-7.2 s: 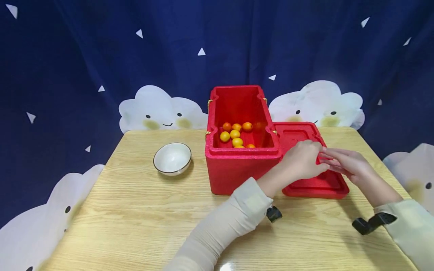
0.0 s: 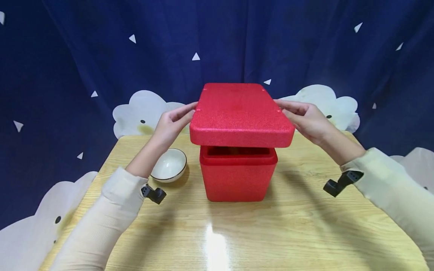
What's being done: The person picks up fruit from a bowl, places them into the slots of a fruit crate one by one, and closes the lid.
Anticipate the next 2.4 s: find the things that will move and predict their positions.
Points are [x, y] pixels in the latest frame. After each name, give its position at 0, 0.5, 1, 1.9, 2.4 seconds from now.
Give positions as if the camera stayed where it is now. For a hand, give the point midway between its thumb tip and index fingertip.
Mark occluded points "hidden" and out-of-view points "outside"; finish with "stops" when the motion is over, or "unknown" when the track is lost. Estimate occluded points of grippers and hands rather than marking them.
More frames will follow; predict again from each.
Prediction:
left hand: [198, 109] [201, 121] [202, 120] [208, 120] [209, 123]
right hand: [278, 107] [272, 117] [273, 116] [264, 118] [264, 122]

